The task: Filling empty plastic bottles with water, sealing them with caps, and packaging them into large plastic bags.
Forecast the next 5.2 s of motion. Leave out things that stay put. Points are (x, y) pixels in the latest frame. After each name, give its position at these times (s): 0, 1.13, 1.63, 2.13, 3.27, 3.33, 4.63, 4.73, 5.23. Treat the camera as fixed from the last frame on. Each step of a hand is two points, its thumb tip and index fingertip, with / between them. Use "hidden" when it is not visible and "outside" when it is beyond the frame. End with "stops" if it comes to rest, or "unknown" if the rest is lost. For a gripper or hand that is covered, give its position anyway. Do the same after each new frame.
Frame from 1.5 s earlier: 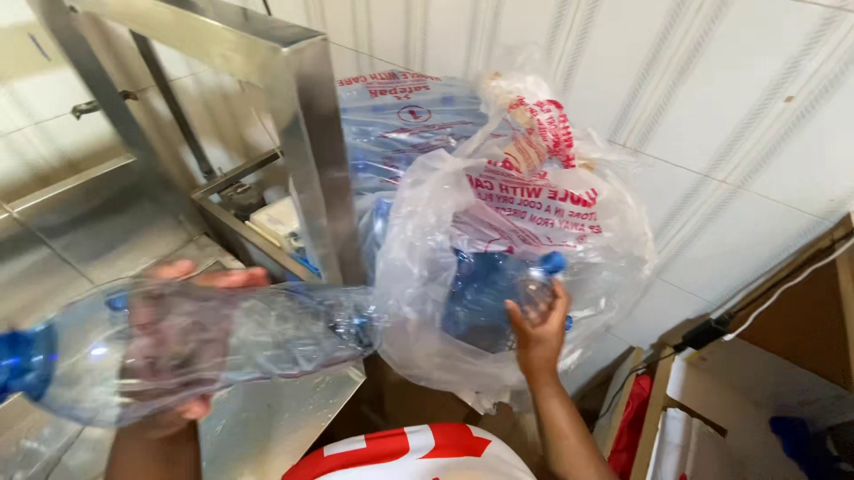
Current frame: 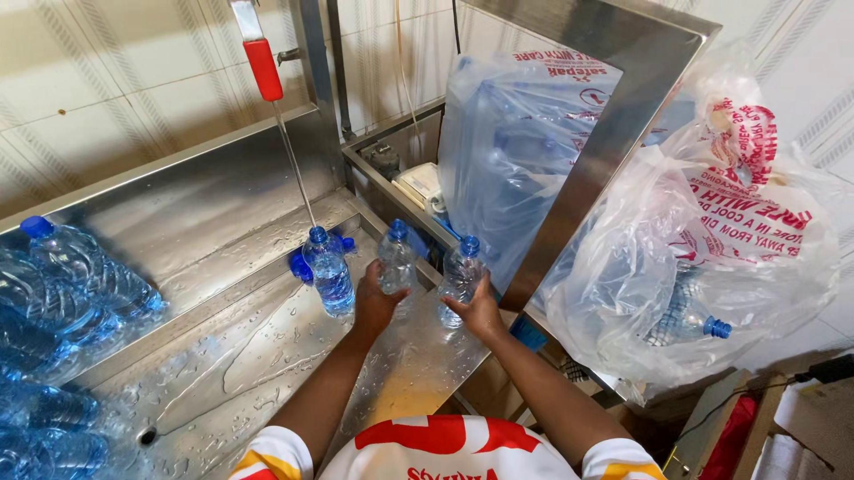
clear blue plastic bottle: (396, 267) (364, 222) stops
clear blue plastic bottle: (460, 283) (388, 243) (380, 249) stops
clear blue plastic bottle: (328, 272) (328, 272) (328, 272) (328, 272) (328, 272) (328, 272) (316, 276) (317, 272) (237, 310)
clear blue plastic bottle: (681, 313) (681, 313) (681, 313) (681, 313) (683, 289) (726, 301) (365, 282) (355, 276) (307, 274)
left hand: (413, 291)/(383, 263) (361, 253)/(344, 251) (378, 298)/(368, 285) (369, 264)/(362, 250) (638, 299)/(654, 250) (657, 307)/(675, 255) (330, 293)/(279, 267) (337, 277)/(295, 255) (252, 312)/(213, 305)
right hand: (442, 298)/(478, 266) (375, 263)/(402, 232) (408, 308)/(431, 262) (505, 373)/(497, 338) (697, 316)/(723, 288) (745, 319)/(768, 292) (356, 292)/(389, 244) (342, 293)/(371, 248) (294, 284)/(317, 242)

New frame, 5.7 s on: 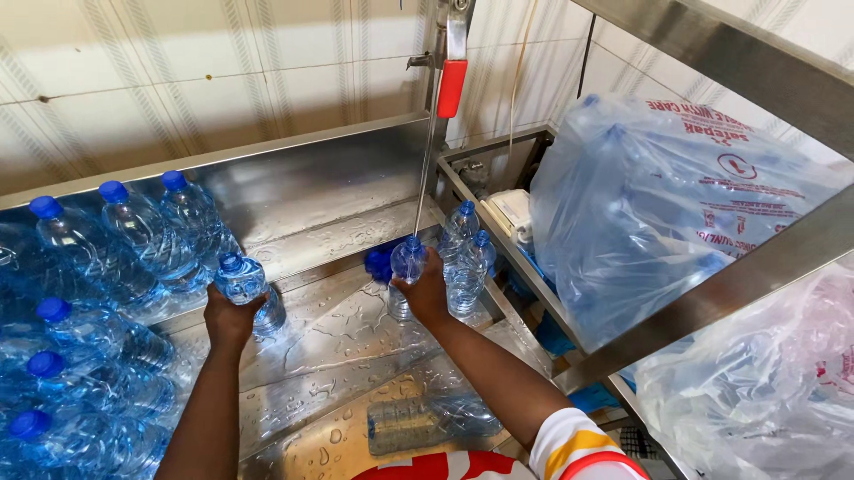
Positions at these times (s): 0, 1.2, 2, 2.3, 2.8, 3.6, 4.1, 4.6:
clear blue plastic bottle: (434, 420) (463, 301) (451, 295) (440, 297) (448, 291) (482, 330) (440, 344) (480, 324)
left hand: (270, 293)/(221, 280) (462, 353)/(446, 305) (457, 330)/(434, 296) (464, 328)/(418, 295) (482, 316)/(433, 293) (502, 352)/(503, 301) (472, 362)/(489, 316) (492, 348)/(500, 305)
right hand: (391, 283)/(425, 251) (508, 331)/(530, 278) (479, 323)/(496, 292) (622, 412)/(604, 366) (837, 438)/(824, 434) (589, 320)/(592, 302) (545, 346)/(513, 312) (557, 346)/(535, 301)

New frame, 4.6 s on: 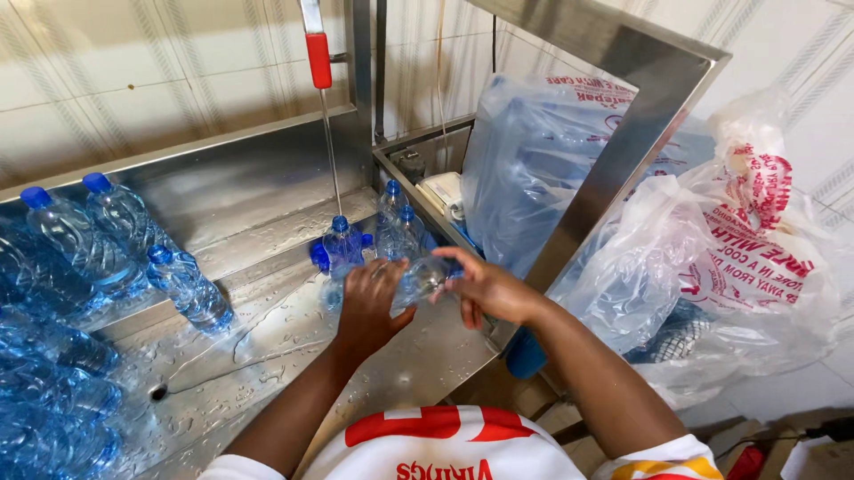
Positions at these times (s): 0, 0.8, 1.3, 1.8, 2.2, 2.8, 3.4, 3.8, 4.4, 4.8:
clear blue plastic bottle: (396, 284) (386, 266) (380, 268) stops
clear blue plastic bottle: hidden hidden hidden hidden hidden hidden hidden (668, 308) (701, 343) (388, 274)
clear blue plastic bottle: hidden hidden hidden hidden hidden hidden hidden (686, 278) (805, 390) (507, 276)
open plastic bag with red print: (707, 273) (707, 273) (707, 273) (686, 271) (677, 259) (673, 256) (664, 249) (686, 248) (691, 260) (691, 260)
left hand: (410, 305)/(408, 262) (406, 277)/(372, 257) (404, 283)/(359, 258) (646, 380)/(656, 358) (626, 266)/(614, 240) (617, 283)/(643, 239) (637, 279)/(636, 255) (656, 244)/(659, 228) (648, 359)/(655, 271) (400, 319)/(370, 274)
right hand: (450, 285)/(434, 252) (524, 308)/(516, 276) (655, 327)/(640, 295) (635, 338)/(628, 323) (712, 288)/(724, 268) (645, 286)/(674, 264) (638, 287)/(644, 280) (756, 296)/(758, 271) outside (495, 248)/(502, 227)

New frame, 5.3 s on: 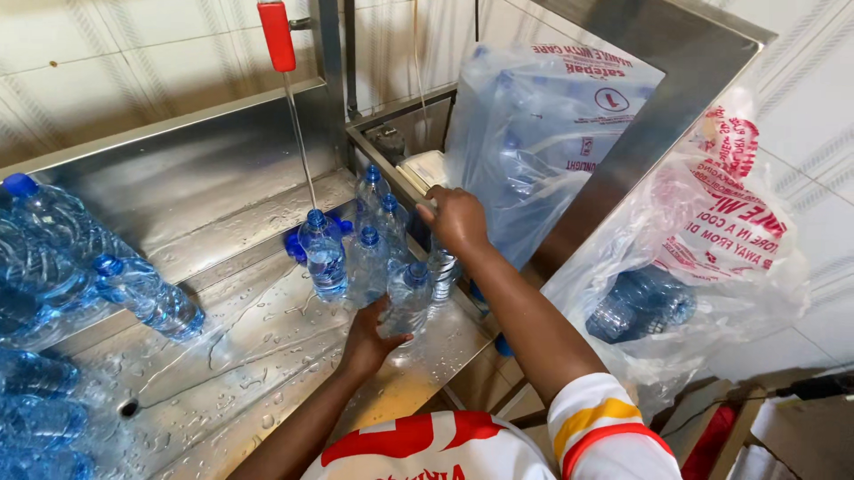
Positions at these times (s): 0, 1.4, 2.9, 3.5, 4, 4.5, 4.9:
clear blue plastic bottle: (407, 304) (470, 284) stops
clear blue plastic bottle: hidden hidden hidden (431, 301) (398, 330) stops
clear blue plastic bottle: hidden hidden hidden (768, 397) (462, 320) (426, 174) (331, 130)
left hand: (414, 340)/(387, 300) (460, 325)/(427, 290) (668, 266)/(673, 246) (456, 305)/(457, 237) (414, 310)/(404, 273) (418, 342)/(398, 276) (335, 268)/(283, 237)
right hand: (419, 209)/(429, 203) (680, 312)/(679, 304) (656, 282)/(661, 265) outside (489, 286)/(496, 257) (549, 125)/(587, 89) (377, 99)/(396, 75)

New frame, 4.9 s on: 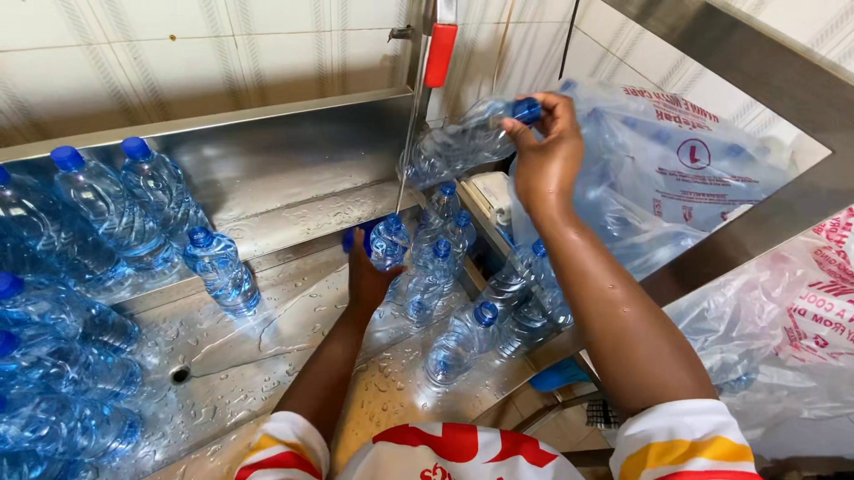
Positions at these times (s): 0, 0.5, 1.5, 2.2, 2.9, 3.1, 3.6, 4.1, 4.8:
clear blue plastic bottle: (388, 251) (322, 250) (283, 239) (275, 246) (265, 246) stops
clear blue plastic bottle: (460, 345) (460, 345) (460, 345) (460, 345) (460, 345) (460, 345) (460, 345) (455, 326) (480, 306)
clear blue plastic bottle: (464, 143) (399, 251) (384, 258) (386, 259) (386, 248) stops
left hand: (406, 271)/(361, 232) (343, 255)/(306, 241) (311, 260)/(259, 247) (309, 269)/(258, 283) (303, 301)/(312, 272) (303, 305)/(310, 276) (413, 334)/(399, 287) (459, 365)/(443, 302) (502, 356)/(477, 308)
right hand: (503, 119)/(529, 99) (401, 221)/(409, 199) (395, 237)/(399, 215) (401, 239)/(404, 220) (477, 247)/(487, 219) (510, 282)/(515, 254) (527, 375)/(519, 368) (557, 377)/(550, 372) (720, 395)/(710, 392)

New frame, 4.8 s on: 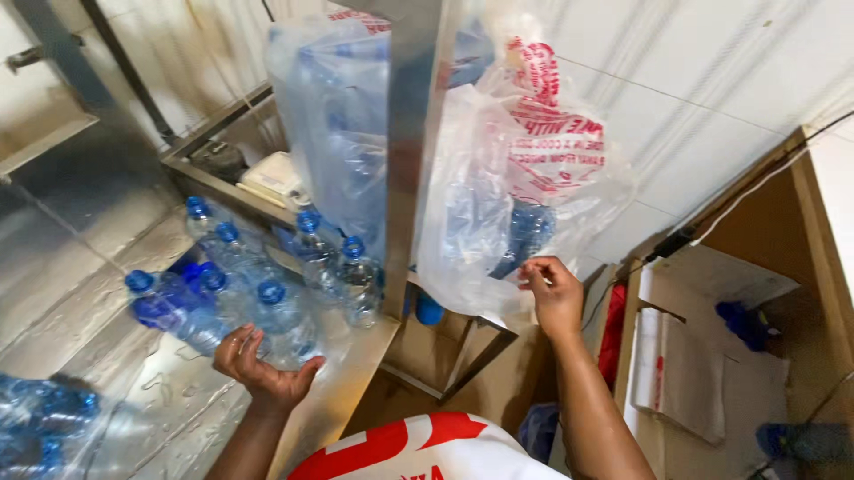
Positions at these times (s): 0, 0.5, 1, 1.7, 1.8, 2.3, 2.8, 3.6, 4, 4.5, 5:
clear blue plastic bottle: hidden (510, 216) (486, 232) (615, 180) (552, 218) (166, 433) (225, 389) (284, 337) (306, 337) (292, 337) (292, 337)
clear blue plastic bottle: hidden hidden (515, 195) (744, 167) (689, 199) (367, 326) (353, 322) (353, 324) (350, 323) stops
left hand: (325, 357)/(267, 332) (476, 216)/(458, 206) (457, 218)/(461, 212) (561, 168)/(551, 123) (484, 244)/(461, 183) (106, 432)/(89, 402) (257, 391)/(186, 347) (311, 378)/(260, 342) (334, 379)/(273, 339) (307, 369)/(241, 352) (503, 254)/(503, 247)
right hand: (527, 265)/(521, 267) (562, 146)/(585, 107) (496, 217)/(499, 172) (677, 251)/(652, 196) (615, 276)/(593, 210) (366, 376)/(378, 325) (337, 381)/(363, 335) (339, 374)/(364, 332) (340, 373)/(368, 335) (480, 287)/(480, 288) (531, 229)/(549, 191)

